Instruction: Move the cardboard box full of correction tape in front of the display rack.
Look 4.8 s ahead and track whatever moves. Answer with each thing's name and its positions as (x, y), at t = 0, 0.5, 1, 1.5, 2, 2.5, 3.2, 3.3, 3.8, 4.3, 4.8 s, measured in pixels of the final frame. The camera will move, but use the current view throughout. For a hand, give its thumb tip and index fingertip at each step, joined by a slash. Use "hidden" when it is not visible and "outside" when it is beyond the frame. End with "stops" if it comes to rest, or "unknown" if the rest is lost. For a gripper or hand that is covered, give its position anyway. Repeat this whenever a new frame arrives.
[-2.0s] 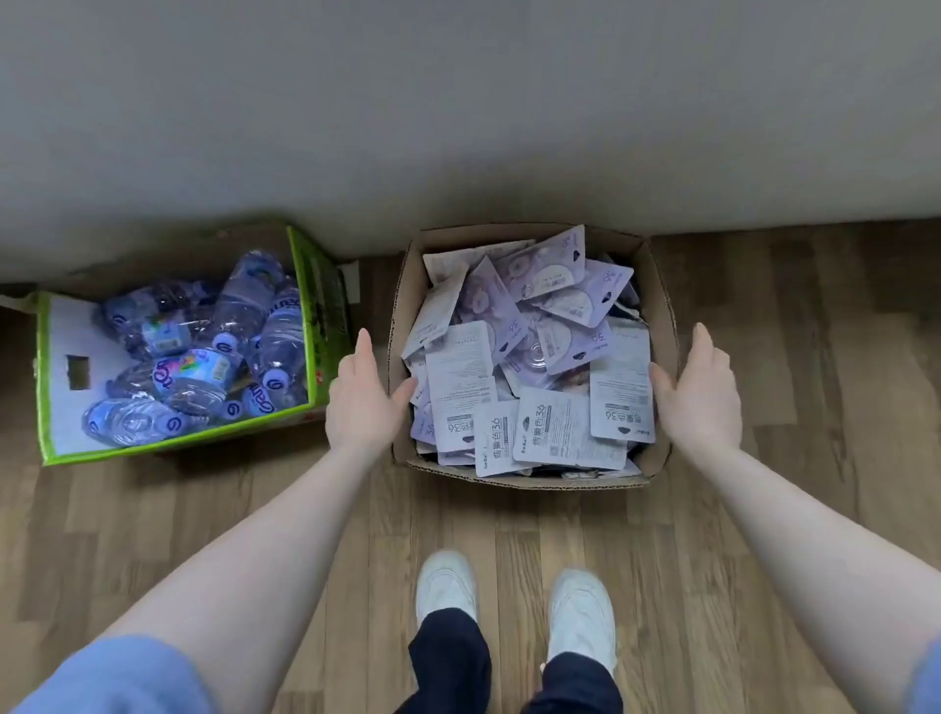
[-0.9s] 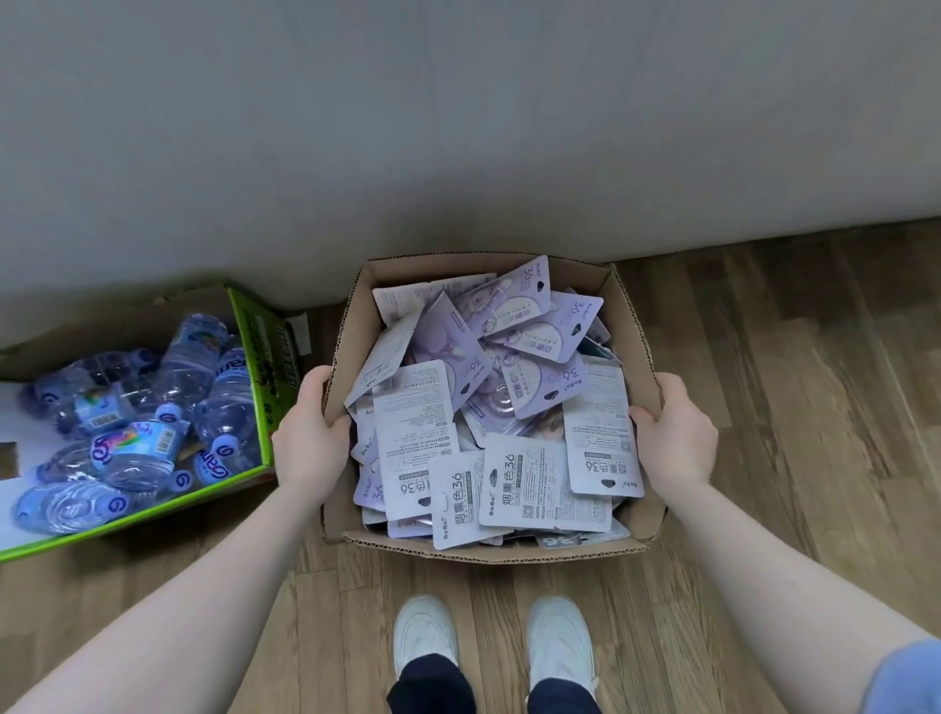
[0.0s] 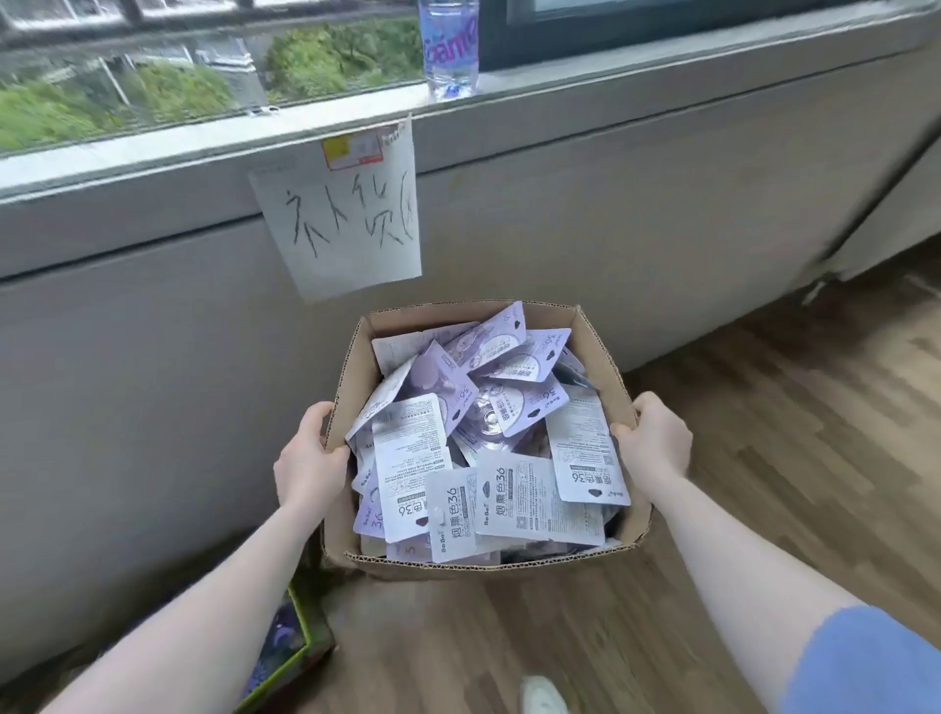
brown cardboard box of correction tape: (482, 439) (600, 428) (814, 410) outside outside outside outside outside outside outside outside
left hand: (338, 445)/(333, 404) (436, 395)/(446, 349) (649, 345)/(663, 307) (806, 258)/(830, 226) (909, 197)/(940, 180) outside outside outside outside outside outside
right hand: (623, 422)/(630, 418) (772, 445)/(784, 445) outside outside outside outside outside outside outside outside outside

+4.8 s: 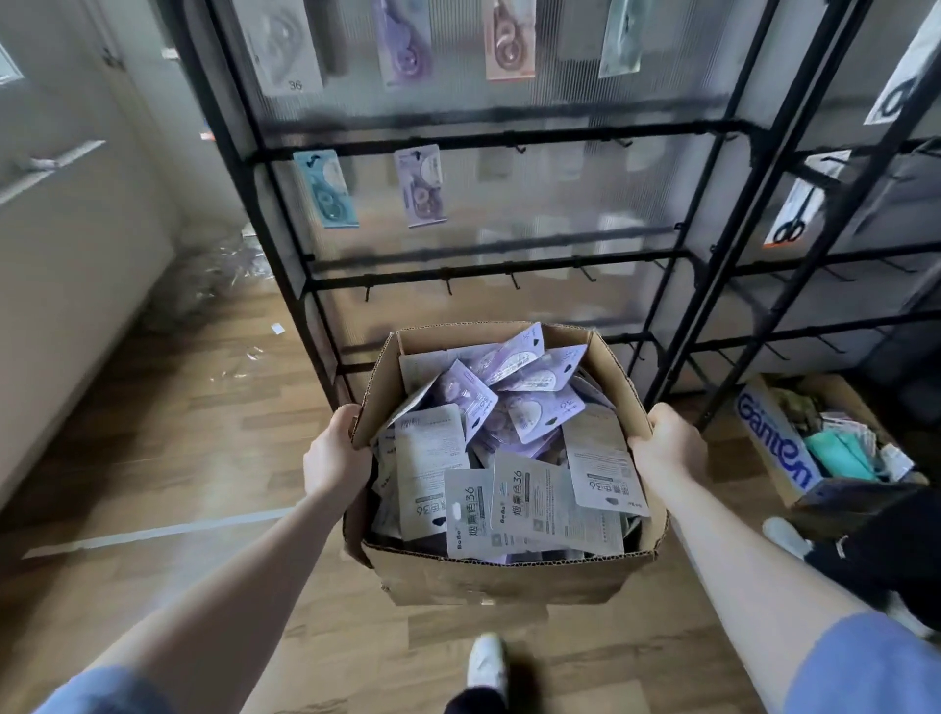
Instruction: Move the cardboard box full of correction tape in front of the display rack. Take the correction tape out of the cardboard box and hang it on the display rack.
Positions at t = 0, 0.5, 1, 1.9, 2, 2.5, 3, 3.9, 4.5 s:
brown cardboard box of correction tape: (504, 456) (564, 322) (597, 299) (544, 419) (542, 425) (537, 427) (534, 408) stops
purple correction tape pack: (409, 403) (409, 403) (409, 403) (409, 403) (409, 403) (409, 403) (409, 403) (491, 448) (495, 426)
purple correction tape pack: (543, 369) (543, 369) (543, 369) (543, 369) (543, 369) (543, 369) (543, 369) (549, 507) (558, 483)
left hand: (356, 449)/(361, 411) (440, 377)/(438, 348) (475, 388)/(470, 368) (477, 476)/(472, 461) (478, 482)/(472, 468) (479, 490)/(470, 477) (486, 475)/(481, 457) (482, 456)/(484, 455) (487, 426)/(482, 429)
right hand: (648, 438)/(652, 434) (653, 361)/(657, 358) (642, 355)/(645, 353) (596, 456)/(599, 456) (594, 460)/(597, 460) (588, 461)/(592, 460) (580, 448)/(571, 429) (570, 452)/(549, 447) (557, 411)/(554, 414)

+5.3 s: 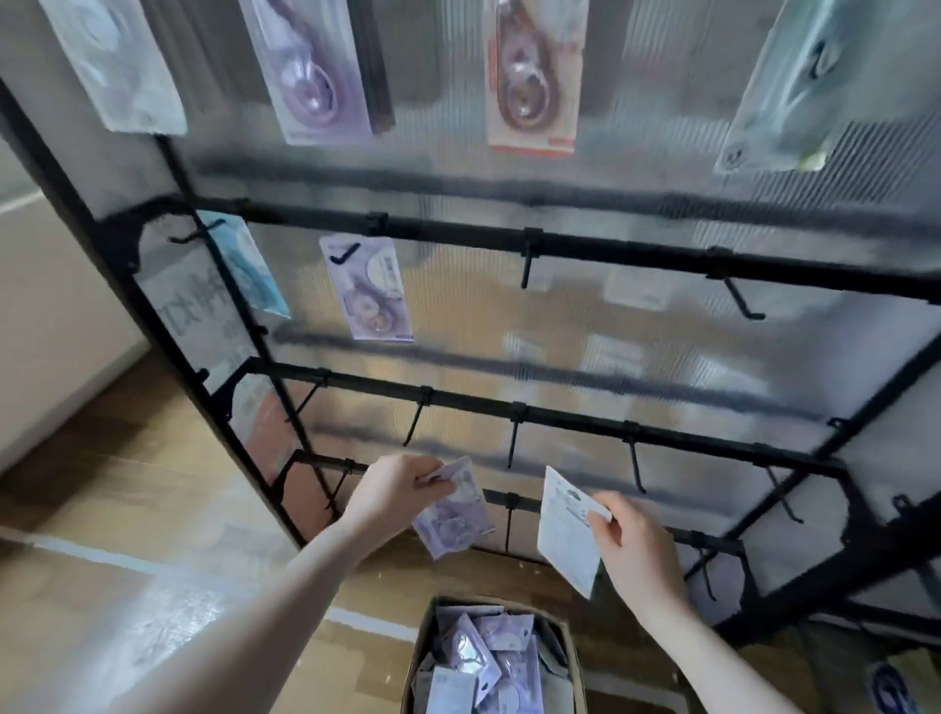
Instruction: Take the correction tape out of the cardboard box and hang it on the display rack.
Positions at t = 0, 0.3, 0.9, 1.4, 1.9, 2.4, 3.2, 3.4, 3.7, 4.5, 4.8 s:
purple correction tape pack: (451, 509) (465, 461) (430, 386) (372, 375) (346, 322) (384, 333) (399, 319) (399, 322) (402, 314) stops
purple correction tape pack: (570, 531) (593, 472) (596, 401) (543, 399) (419, 358) (431, 345) (425, 356) (429, 359) (435, 361) (393, 376) (383, 394)
left hand: (449, 483)/(430, 494) (460, 424)/(429, 437) (426, 320)/(410, 343) (355, 299)/(365, 310) (314, 248)/(324, 241) (343, 251)/(355, 246) (340, 242)/(365, 240) (348, 238)/(371, 241) (350, 235)/(368, 230) (281, 266)/(288, 248) (270, 278)/(276, 257)
right hand: (594, 514)/(591, 510) (622, 443)/(616, 449) (622, 343)/(616, 342) (559, 347)/(559, 347) (453, 322)/(447, 323) (468, 316)/(460, 311) (459, 329)/(454, 328) (461, 331)/(459, 333) (466, 334)/(463, 336) (445, 345)/(422, 348) (420, 363)/(404, 354)

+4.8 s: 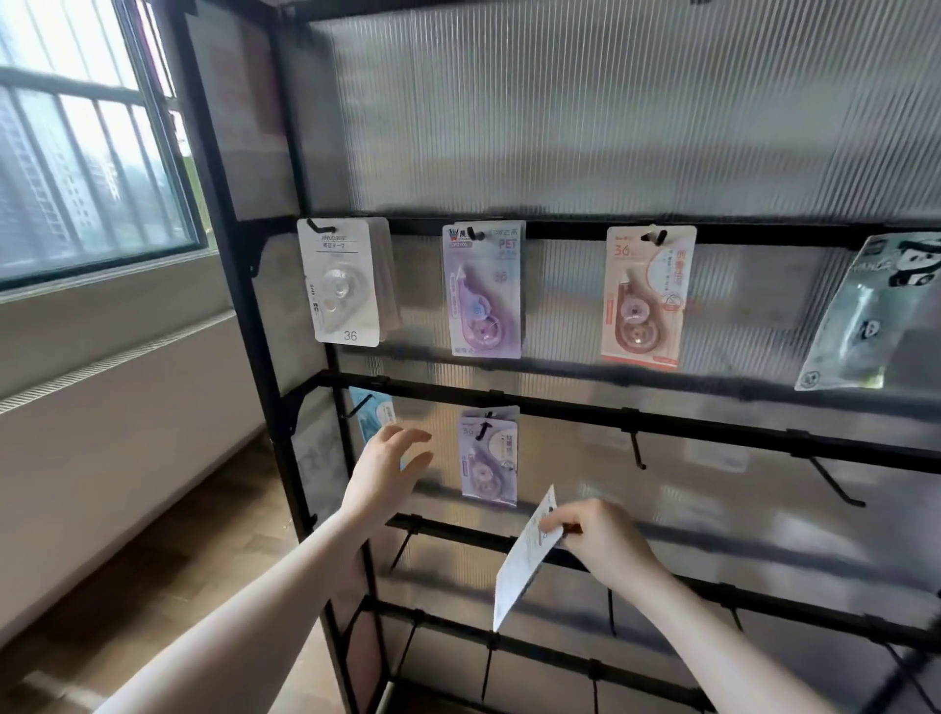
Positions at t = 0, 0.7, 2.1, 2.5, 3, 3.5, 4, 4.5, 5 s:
purple correction tape pack: (525, 559) (505, 514) (489, 492) (488, 494) (488, 469) (488, 465) stops
left hand: (427, 451)/(430, 431) (388, 457)/(391, 441) (375, 471)/(379, 453) (374, 474)/(380, 456) (385, 476)/(392, 458) (392, 474)/(398, 457) (421, 486)/(424, 465) (481, 530)/(476, 501) (572, 676)/(557, 639)
right hand: (556, 530)/(538, 519) (485, 470)/(494, 471) (470, 421)/(470, 426) (474, 428)/(470, 433) (473, 422)/(475, 435) (485, 411)/(485, 413) (545, 475)/(556, 446) (633, 570)/(642, 536) (739, 696)/(739, 666)

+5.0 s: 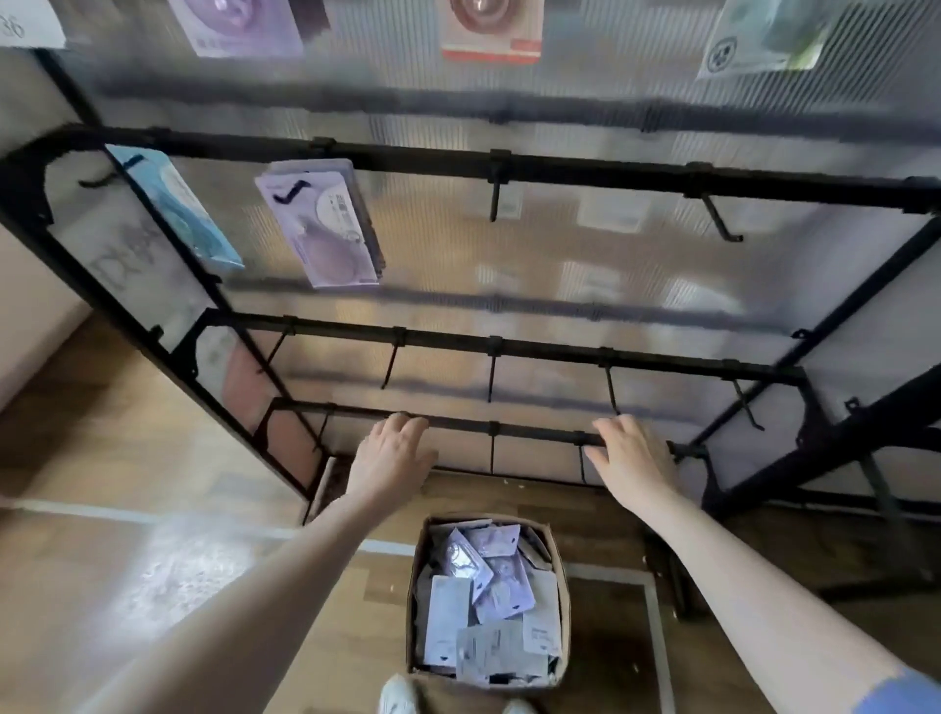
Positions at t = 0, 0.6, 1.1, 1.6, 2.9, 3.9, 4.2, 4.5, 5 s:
purple correction tape pack: (504, 587) (504, 587) (504, 587) (507, 585) (549, 538) (547, 394) (485, 379) (378, 339) (269, 260)
purple correction tape pack: (447, 620) (447, 620) (447, 620) (449, 621) (424, 513) (366, 395) (254, 377) (175, 348) (146, 322)
left hand: (434, 444)/(425, 416) (445, 535)/(437, 513) (451, 600)/(446, 566) (458, 607)/(452, 575) (430, 489)/(431, 474) (373, 345)/(366, 334) (276, 324)/(280, 297) (210, 304)/(218, 276) (190, 280)/(198, 266)
right hand: (589, 439)/(596, 415) (560, 548)/(566, 534) (533, 602)/(539, 577) (518, 600)/(527, 581) (569, 518)/(559, 522) (563, 335)/(572, 349) (484, 318)/(475, 325) (373, 279)/(374, 284) (266, 200)/(275, 203)

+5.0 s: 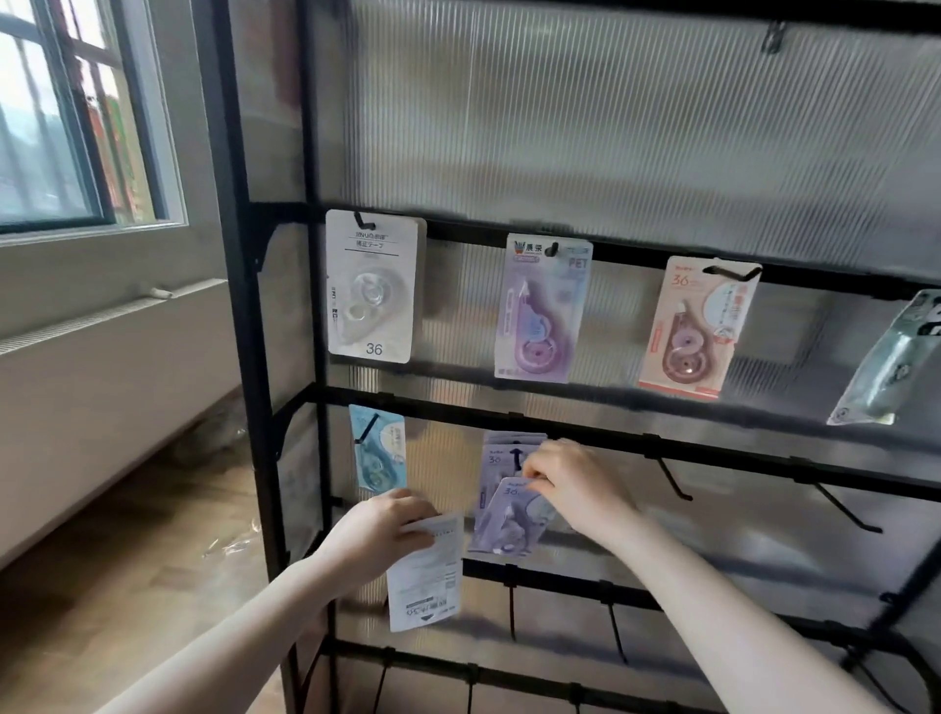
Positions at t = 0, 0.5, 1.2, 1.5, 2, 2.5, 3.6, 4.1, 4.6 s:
purple correction tape pack: (513, 517) (506, 505) (505, 494) (507, 495) stops
purple correction tape pack: (425, 573) (409, 562) (395, 566) (399, 562) (481, 602) outside (777, 697) (690, 614) (632, 563)
left hand: (437, 529)/(435, 514) (422, 522)/(423, 508) (410, 528)/(411, 512) (412, 524)/(412, 508) (481, 551)/(479, 532) (763, 681)/(706, 631) outside (631, 660)/(662, 670) (545, 623)/(548, 612)
right hand: (525, 472)/(524, 472) (510, 455)/(509, 460) (510, 441)/(504, 448) (511, 437)/(505, 439) (626, 493)/(616, 483) (841, 640)/(837, 653) (697, 608)/(684, 610) (682, 537)/(687, 545) (628, 531)/(637, 538)

